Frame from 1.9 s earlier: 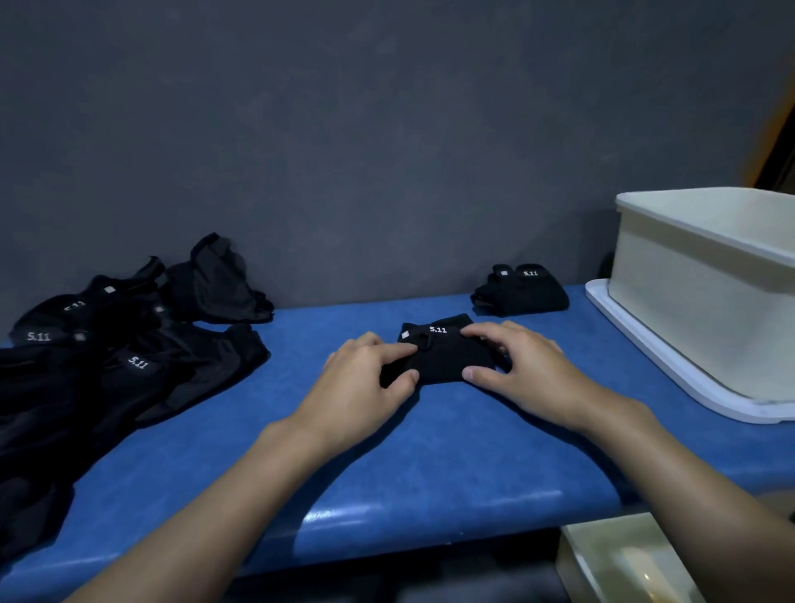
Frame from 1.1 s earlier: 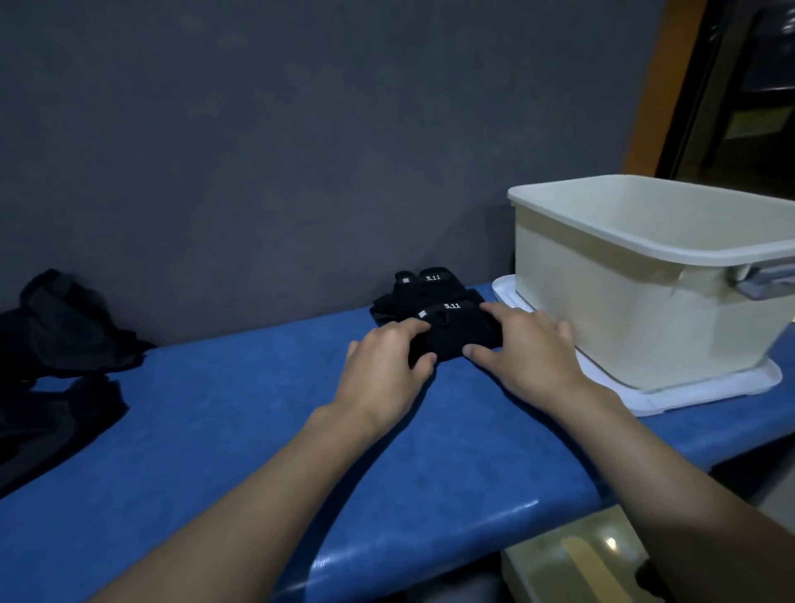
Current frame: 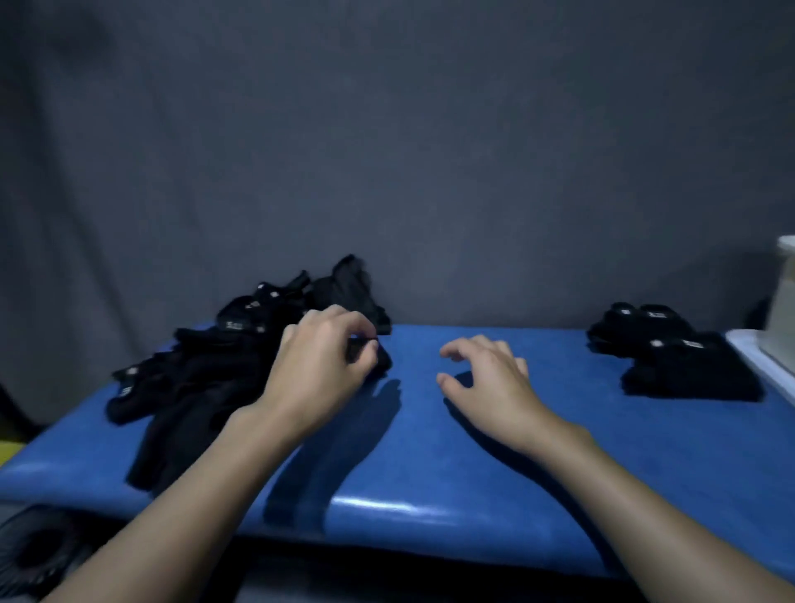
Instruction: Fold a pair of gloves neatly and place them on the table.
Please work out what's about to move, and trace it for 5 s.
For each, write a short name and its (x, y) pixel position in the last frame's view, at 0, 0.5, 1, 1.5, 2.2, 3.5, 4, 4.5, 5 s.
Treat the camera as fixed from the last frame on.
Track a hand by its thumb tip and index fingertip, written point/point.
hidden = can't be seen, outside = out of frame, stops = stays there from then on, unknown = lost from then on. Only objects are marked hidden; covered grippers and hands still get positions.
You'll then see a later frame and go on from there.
black fingerless glove: (376, 361) (333, 365) (394, 372) (460, 365) (448, 378) (459, 400) stops
left hand: (372, 341)/(375, 338) (308, 365)/(306, 342) (348, 360)/(348, 335) (446, 336)/(435, 295) (430, 366)/(428, 351) (451, 399)/(444, 368) (456, 412)/(446, 373) (459, 423)/(447, 375) (453, 414)/(445, 373)
right hand: (438, 367)/(439, 346) (356, 358)/(361, 343) (433, 370)/(434, 361) (486, 363)/(477, 321) (466, 392)/(467, 364) (465, 407)/(472, 370) (461, 413)/(459, 370) (476, 436)/(472, 387) (467, 426)/(463, 374)

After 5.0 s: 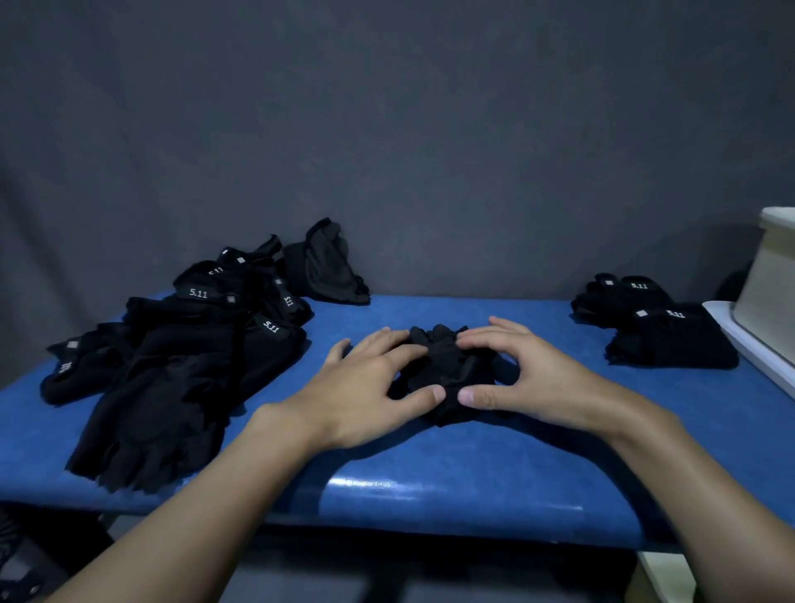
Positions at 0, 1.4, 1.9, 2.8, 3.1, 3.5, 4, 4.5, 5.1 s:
black fingerless glove: (445, 372) (508, 407) stops
black fingerless glove: (267, 351) (325, 335) (356, 320) (441, 330) (449, 340) (454, 372) (449, 377) (455, 380) (455, 354)
left hand: (441, 387)/(430, 344) (258, 321)/(267, 294) (320, 309)/(325, 290) (413, 290)/(393, 245) (422, 284)/(396, 264) (422, 317)/(420, 309) (430, 334)/(435, 324) (451, 349)/(447, 329) (435, 310)/(448, 291)
right hand: (457, 399)/(450, 345) (381, 306)/(371, 292) (415, 306)/(398, 287) (465, 299)/(475, 268) (489, 318)/(497, 299) (496, 336)/(503, 323) (482, 353)/(482, 347) (486, 347)/(490, 358) (495, 341)/(493, 321)

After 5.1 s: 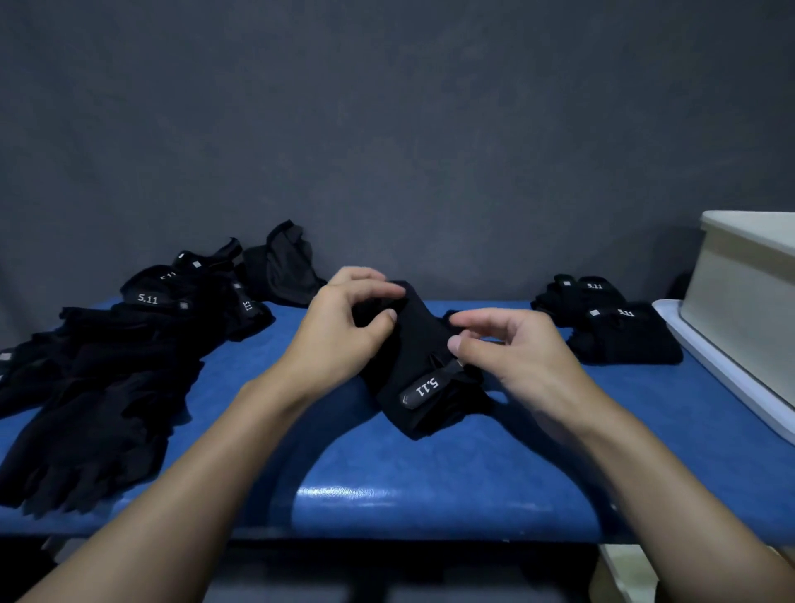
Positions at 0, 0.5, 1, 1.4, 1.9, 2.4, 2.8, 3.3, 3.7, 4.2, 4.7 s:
black fingerless glove: (466, 404) (466, 404) (466, 404) (466, 404) (466, 404) (466, 404) (466, 404) (456, 423) (457, 415) (454, 395) (453, 393)
black fingerless glove: (410, 357) (433, 360) (437, 370) (434, 382) (435, 381) (438, 383) (440, 383) (447, 378) (450, 374) (447, 367) (444, 364)
left hand: (392, 313)/(405, 294) (423, 355)/(419, 337) (429, 383)/(417, 348) (424, 389)/(418, 350) (446, 424)/(430, 345) (442, 422)/(442, 350) (443, 432)/(440, 356) (422, 406)/(451, 356) (472, 432)/(468, 374) (420, 329)/(448, 334) (420, 329)/(437, 309)
right hand: (450, 343)/(449, 323) (458, 346)/(461, 326) (461, 375)/(465, 351) (476, 367)/(478, 349) (473, 364)/(471, 363) (463, 356)/(455, 350) (473, 360)/(460, 359) (487, 386)/(471, 362) (478, 369)/(471, 359) (489, 333)/(476, 330) (482, 352)/(476, 347)

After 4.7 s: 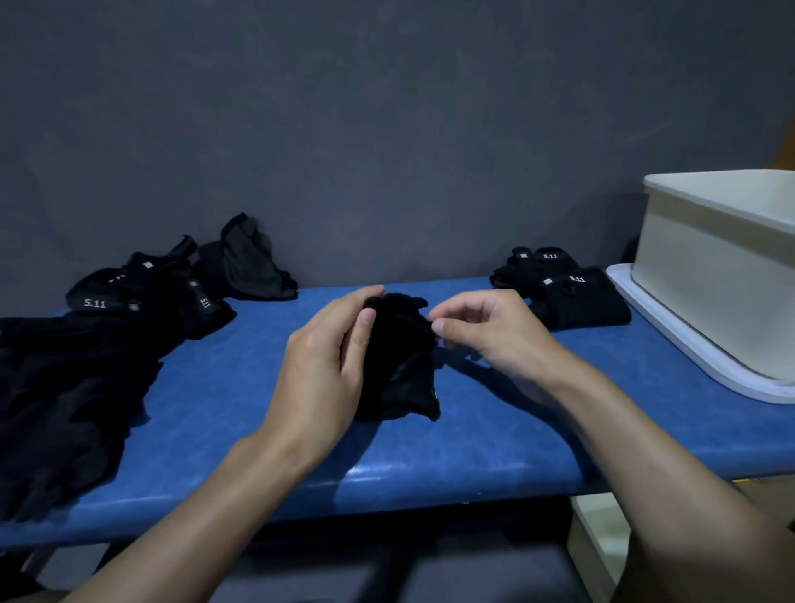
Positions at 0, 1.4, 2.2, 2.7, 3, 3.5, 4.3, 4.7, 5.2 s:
black fingerless glove: (400, 367) (399, 373) (395, 378) (383, 383) (385, 383) (383, 368) (394, 355) (392, 356) (434, 361)
black fingerless glove: (397, 342) (392, 349) (383, 348) (375, 348) (375, 347) (382, 354) (392, 342) (391, 343) (433, 350)
left hand: (366, 309)/(385, 288) (417, 374)/(386, 330) (387, 373)/(367, 334) (384, 411)/(389, 345) (376, 399)/(390, 364) (379, 365)/(375, 339) (369, 335)/(358, 303) (372, 352)/(369, 332) (408, 380)/(414, 335)
right hand: (436, 327)/(430, 323) (410, 326)/(403, 311) (403, 334)/(390, 315) (406, 362)/(395, 341) (403, 363)/(389, 348) (410, 355)/(401, 344) (406, 317)/(414, 326) (404, 348)/(402, 301) (454, 363)/(446, 313)

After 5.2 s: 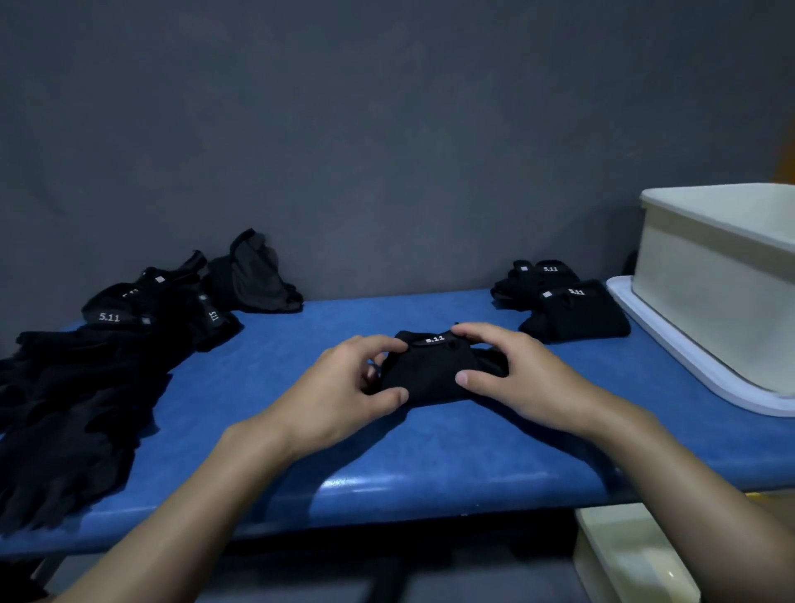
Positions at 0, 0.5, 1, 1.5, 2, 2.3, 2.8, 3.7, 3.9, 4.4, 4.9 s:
black fingerless glove: (434, 374) (564, 376) (577, 364) (573, 358) (563, 359) (627, 354) stops
black fingerless glove: (432, 363) (566, 364) (579, 352) (576, 346) (574, 344) (635, 344) (622, 341) stops
black fingerless glove: (118, 316) (118, 316) (118, 316) (118, 316) (118, 316) (118, 316) (118, 316) (118, 316) (118, 316) (128, 325) (176, 294)
left hand: (409, 392)/(415, 348) (574, 397)/(564, 345) (612, 381)/(591, 321) (607, 373)/(585, 318) (545, 356)/(527, 315) (474, 355)/(461, 329) (457, 352)/(443, 331) (106, 326)/(98, 308) (104, 334)/(94, 305) (111, 331)/(107, 304) (128, 298)/(127, 271)
right hand: (454, 376)/(447, 327) (623, 393)/(613, 326) (648, 379)/(648, 322) (641, 374)/(656, 323) (590, 335)/(609, 285) (555, 336)/(569, 283) (499, 343)/(509, 290) (182, 374)/(189, 338) (157, 359)/(168, 326) (147, 337)/(144, 312) (225, 282)/(200, 257)

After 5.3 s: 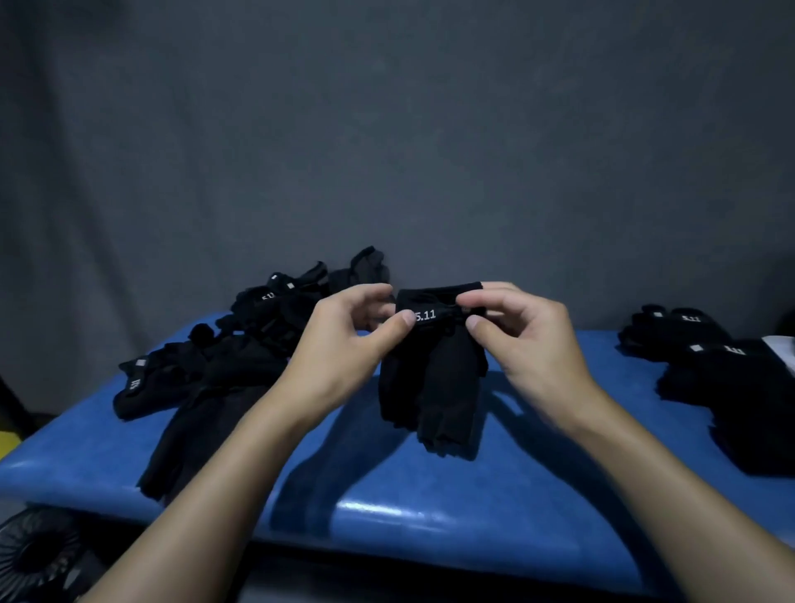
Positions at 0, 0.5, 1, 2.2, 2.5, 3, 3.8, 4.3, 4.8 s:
black fingerless glove: (435, 363) (457, 355) (479, 403) (476, 420) stops
black and grey fingerless glove: (363, 269) (363, 269) (363, 269) (365, 292) (377, 298) (407, 312) (451, 321) (487, 365) (473, 356)
left hand: (409, 315)/(396, 289) (434, 301)/(440, 304) (435, 365)/(447, 363) (408, 394)/(395, 371) (399, 376)/(395, 361) (391, 296)/(352, 285) (451, 311)/(457, 302) (443, 320)/(440, 296) (443, 306)/(437, 304)
right hand: (466, 319)/(454, 305) (495, 340)/(488, 333) (526, 363)/(501, 364) (402, 319)/(376, 298) (399, 318)/(385, 297) (457, 334)/(420, 314) (486, 283)/(474, 291) (518, 337)/(502, 313) (510, 337)/(506, 316)

